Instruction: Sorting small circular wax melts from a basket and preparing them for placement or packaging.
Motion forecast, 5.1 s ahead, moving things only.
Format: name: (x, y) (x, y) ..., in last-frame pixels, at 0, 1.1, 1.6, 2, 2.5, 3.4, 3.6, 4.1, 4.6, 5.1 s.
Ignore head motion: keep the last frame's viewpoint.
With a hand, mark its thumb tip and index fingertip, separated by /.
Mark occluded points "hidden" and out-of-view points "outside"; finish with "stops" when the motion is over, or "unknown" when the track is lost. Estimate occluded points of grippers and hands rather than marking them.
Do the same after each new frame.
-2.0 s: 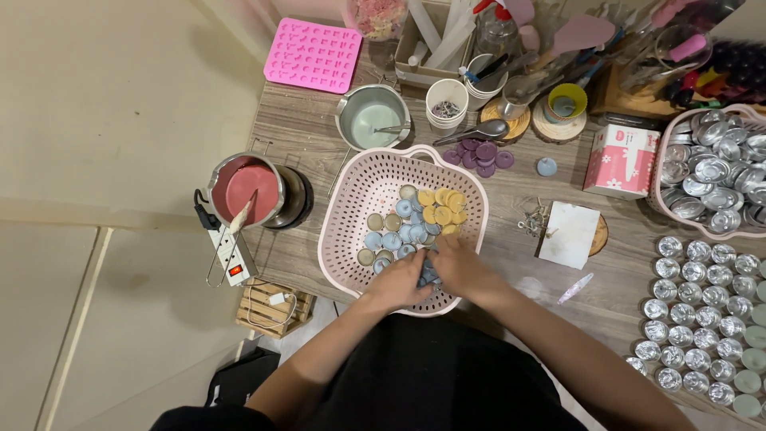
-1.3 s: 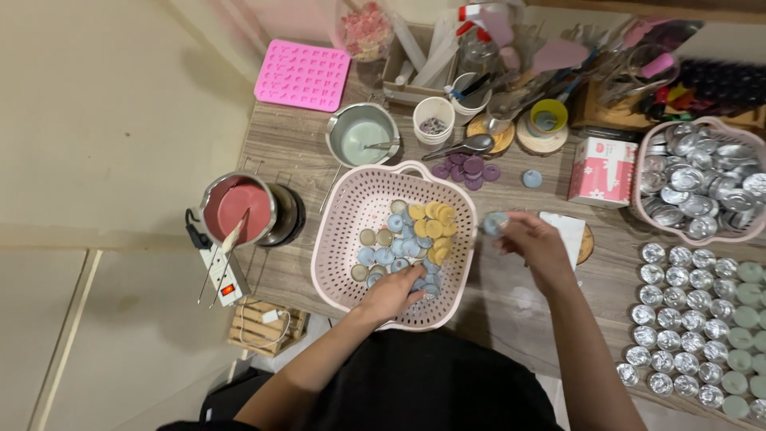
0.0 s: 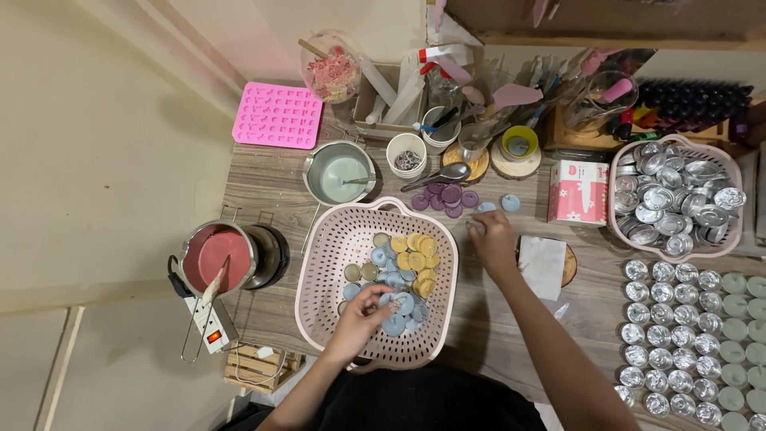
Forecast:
handful of blue wax discs: (397, 309) (507, 191) stops
blue wax disc: hidden hidden hidden hidden hidden hidden (390, 316) (521, 204) (499, 199) (499, 199)
left hand: (396, 310)/(397, 294) (508, 189)/(505, 173) (502, 188)/(492, 188) (510, 180)/(503, 161) (344, 290)/(333, 275) (352, 332)/(350, 313) (363, 325)/(360, 306) (402, 312)/(390, 290) (416, 301)/(401, 291) (363, 295)/(364, 266)
right hand: (470, 226)/(475, 218) (523, 245)/(522, 235) (502, 223)/(500, 221) (509, 221)/(514, 220) (499, 230)/(510, 226) (399, 319)/(394, 307) (403, 319)/(391, 308) (529, 205)/(533, 196) (487, 232)/(499, 210) (404, 326)/(410, 312)

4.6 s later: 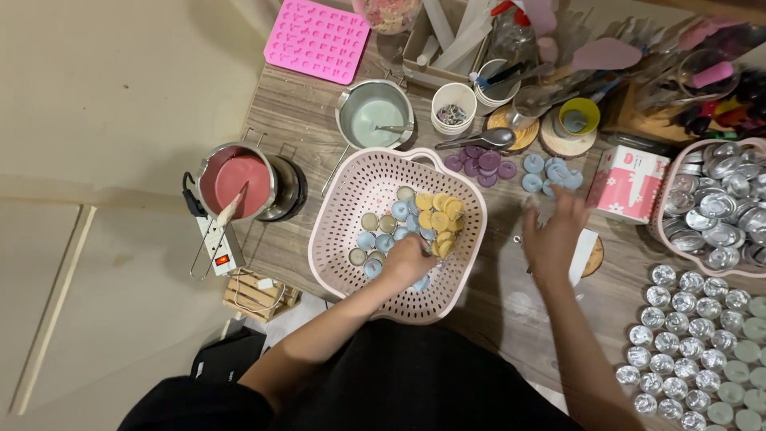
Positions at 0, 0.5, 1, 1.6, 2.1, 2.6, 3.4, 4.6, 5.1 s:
blue wax disc: hidden hidden hidden hidden (484, 203) (533, 177) (560, 180) (560, 180) hidden
blue wax disc: hidden hidden (365, 235) (373, 214) (389, 205) (437, 195) (440, 239) (457, 227) (569, 195)
aluminium tealight cup: hidden hidden (365, 237) (373, 216) (389, 208) (437, 198) (438, 240) (455, 227) (418, 207)
left hand: (436, 263)/(421, 250) (385, 246)/(391, 218) (358, 224)/(375, 224) (359, 206)/(378, 200) (376, 195)/(399, 191) (418, 188)/(441, 190) (427, 231)/(427, 222) (450, 214)/(464, 224) (413, 216)/(413, 191)
right hand: (530, 207)/(551, 186) (419, 285)/(428, 272) (413, 268)/(414, 263) (419, 283)/(405, 253) (490, 213)/(494, 202) (520, 172)/(533, 171) (447, 258)/(449, 248) (466, 227)/(467, 228) (572, 196)/(575, 202)

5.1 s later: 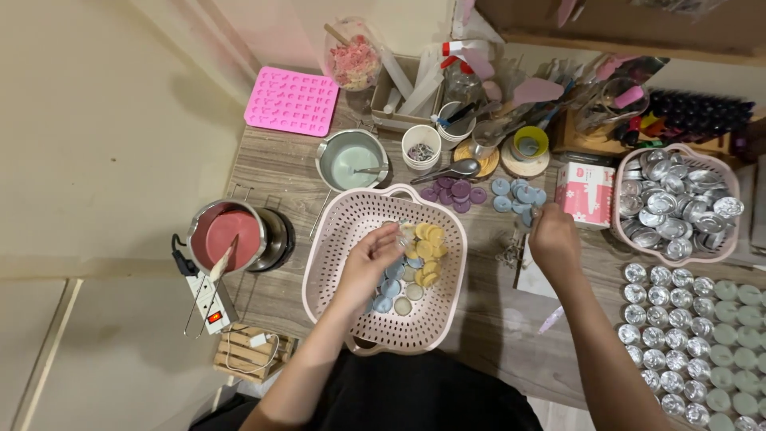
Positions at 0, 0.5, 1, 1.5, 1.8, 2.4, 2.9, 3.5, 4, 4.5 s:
blue wax disc: (535, 212) (518, 178) hidden hidden hidden hidden hidden hidden hidden hidden
aluminium tealight cup: (403, 238) (411, 227) (473, 252) (675, 218) hidden hidden hidden hidden hidden hidden
blue wax disc: hidden hidden hidden hidden (365, 278) (389, 285) (412, 292) (427, 291) (449, 263) (515, 195)
aluminium tealight cup: hidden hidden hidden hidden hidden hidden (411, 294) (424, 291) (444, 263) (407, 236)
left hand: (401, 247)/(397, 225) (427, 239)/(409, 197) (469, 261)/(476, 229) (370, 283)/(361, 260) (377, 295)/(354, 262) (402, 285)/(392, 258) (411, 312)/(418, 271) (414, 284)/(425, 299) (440, 279)/(444, 252) (419, 251)/(406, 219)
right hand: (538, 212)/(541, 217) (524, 176)/(534, 180) (485, 245)/(465, 247) (690, 213)/(672, 217) (649, 232)/(682, 234) (474, 269)/(483, 250) (419, 300)/(431, 293) (431, 294)/(434, 296) (453, 266)/(453, 267) (515, 193)/(518, 199)

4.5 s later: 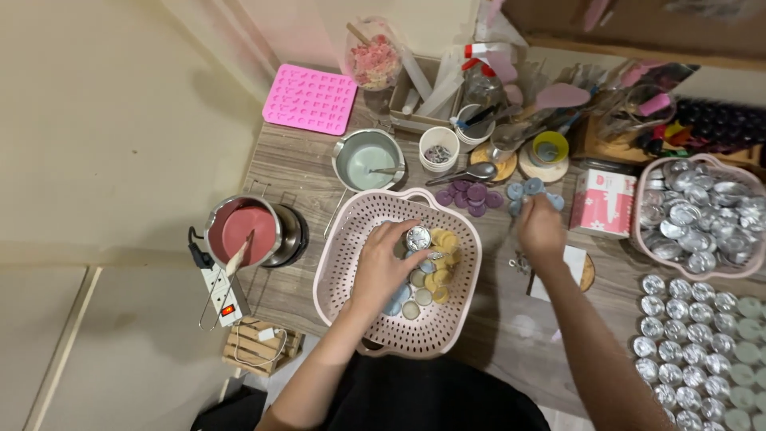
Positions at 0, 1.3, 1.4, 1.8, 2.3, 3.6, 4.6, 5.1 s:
blue wax disc: hidden (373, 274) (370, 280) (385, 284) (409, 266) (426, 274) (429, 271) (459, 241)
aluminium tealight cup: hidden hidden hidden hidden (408, 269) (424, 274) (425, 273) (397, 253)
left hand: (429, 254)/(416, 222) (383, 290)/(368, 258) (384, 296)/(368, 265) (394, 292)/(377, 268) (402, 257)/(406, 253) (409, 268)/(431, 269) (415, 266)/(428, 261) (388, 249)/(394, 240)
right hand: (528, 199)/(530, 206) (763, 193)/(746, 188) (731, 200)/(722, 187) (482, 260)/(492, 245) (408, 288)/(407, 254) (430, 270)/(435, 263) (437, 275)/(429, 261) (471, 241)/(472, 247)

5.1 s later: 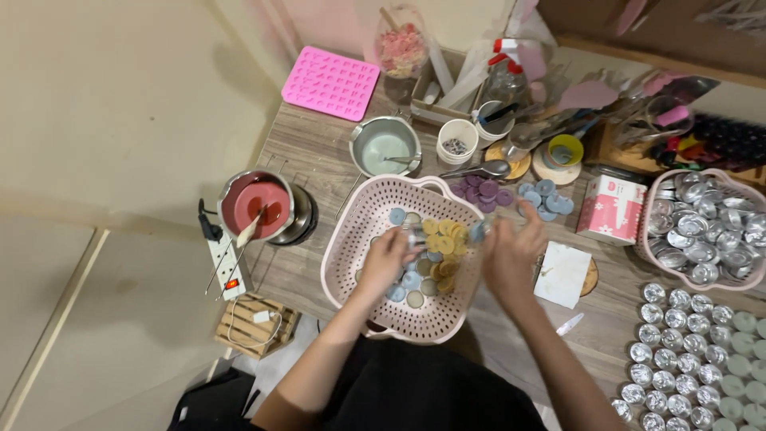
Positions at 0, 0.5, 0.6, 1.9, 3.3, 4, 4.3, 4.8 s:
blue wax disc: (478, 231) (551, 180) hidden hidden hidden hidden hidden hidden
blue wax tealight in aluminium cup: hidden hidden hidden (382, 266) hidden (422, 265) (427, 267) (437, 282)
left hand: (406, 234)/(411, 227) (395, 233)/(399, 226) (412, 235)/(417, 222) (396, 274)/(379, 244) (377, 253)/(374, 250) (408, 258)/(422, 265) (416, 260)/(431, 267) (427, 275)/(434, 282)
right hand: (489, 232)/(490, 238) (556, 178)/(568, 181) (556, 187)/(566, 189) (462, 265)/(474, 240) (417, 275)/(426, 253) (414, 283)/(419, 254) (437, 277)/(446, 255) (452, 295)/(451, 282)

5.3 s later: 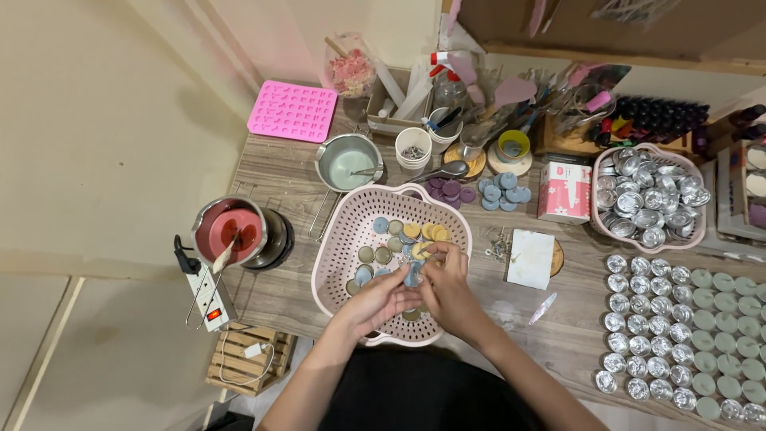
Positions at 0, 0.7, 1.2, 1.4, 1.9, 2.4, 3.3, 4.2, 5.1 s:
blue wax tealight in aluminium cup: (413, 274) (425, 238) (425, 229) (427, 220) (426, 209) (435, 215) (436, 219) (444, 230) (442, 228)
left hand: (402, 265)/(421, 278) (417, 234)/(423, 226) (417, 230)/(422, 223) (417, 224)/(422, 215) (423, 226)/(423, 204) (434, 229)/(437, 205) (430, 225)/(438, 199) (429, 226)/(446, 213) (425, 224)/(448, 222)
right hand: (421, 282)/(424, 277) (435, 243)/(435, 244) (433, 226)/(429, 233) (433, 214)/(428, 224) (436, 211)/(429, 211) (446, 216)/(436, 220) (444, 225)/(440, 236) (450, 244)/(452, 244) (453, 239)/(453, 244)

